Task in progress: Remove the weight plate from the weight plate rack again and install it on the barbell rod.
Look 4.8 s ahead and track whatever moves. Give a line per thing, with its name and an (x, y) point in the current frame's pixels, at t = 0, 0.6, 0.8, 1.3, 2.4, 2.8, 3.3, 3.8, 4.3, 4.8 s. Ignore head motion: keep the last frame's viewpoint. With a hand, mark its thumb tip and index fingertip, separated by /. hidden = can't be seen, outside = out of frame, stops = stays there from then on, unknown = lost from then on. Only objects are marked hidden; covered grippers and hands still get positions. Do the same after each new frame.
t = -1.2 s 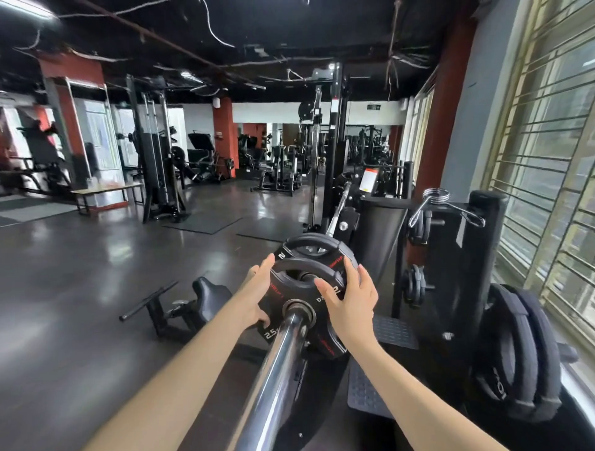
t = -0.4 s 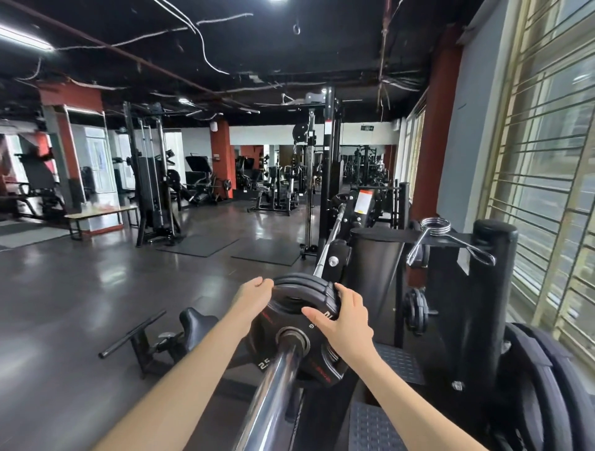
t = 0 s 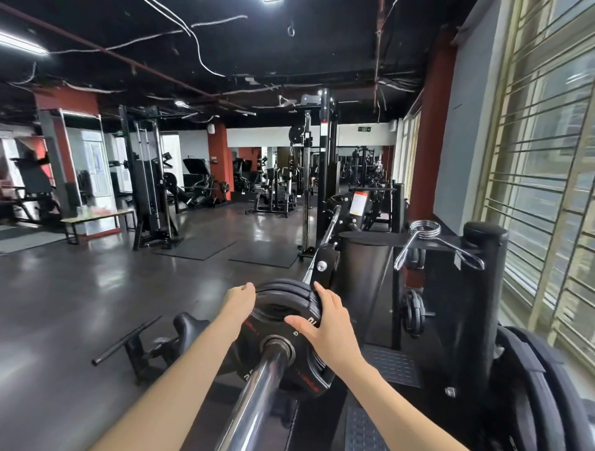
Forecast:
chrome spring collar clip: (428, 237) (431, 236) (432, 236) (402, 214) outside outside outside outside outside outside
left hand: (246, 288)/(249, 302) (396, 245)/(393, 263) (407, 247)/(409, 259) (381, 183)/(378, 198) outside outside outside outside outside outside
right hand: (287, 314)/(317, 279) (514, 255)/(464, 272) (478, 243)/(445, 263) (441, 238)/(435, 251) outside outside outside outside outside outside

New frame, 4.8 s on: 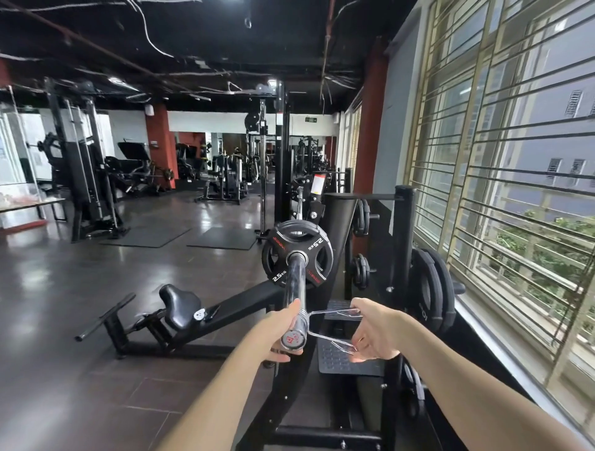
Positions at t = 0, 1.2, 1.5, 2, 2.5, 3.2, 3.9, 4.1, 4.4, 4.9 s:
black 2.5 kg weight plate: (297, 258) (297, 258) (297, 258) (297, 258) (297, 258) (296, 250) (298, 249) (299, 249) (299, 248) (285, 251)
chrome spring collar clip: (314, 325) (312, 274) (312, 261) stops
left hand: (299, 302)/(295, 322) (305, 258)/(304, 277) (305, 250)/(304, 263) (301, 251)/(300, 268) (300, 247)/(288, 270) (299, 225)/(286, 217) (298, 223)/(287, 216) (296, 226)/(280, 217) (286, 272)/(289, 275) (273, 305)/(279, 317)
right hand: (349, 311)/(353, 347) (340, 274)/(339, 285) (337, 261)/(334, 272) (332, 251)/(332, 272) (337, 242)/(343, 254) (300, 220)/(310, 220) (301, 224)/(312, 220) (302, 223)/(314, 220) (311, 241)/(318, 230) (296, 300)/(297, 300)

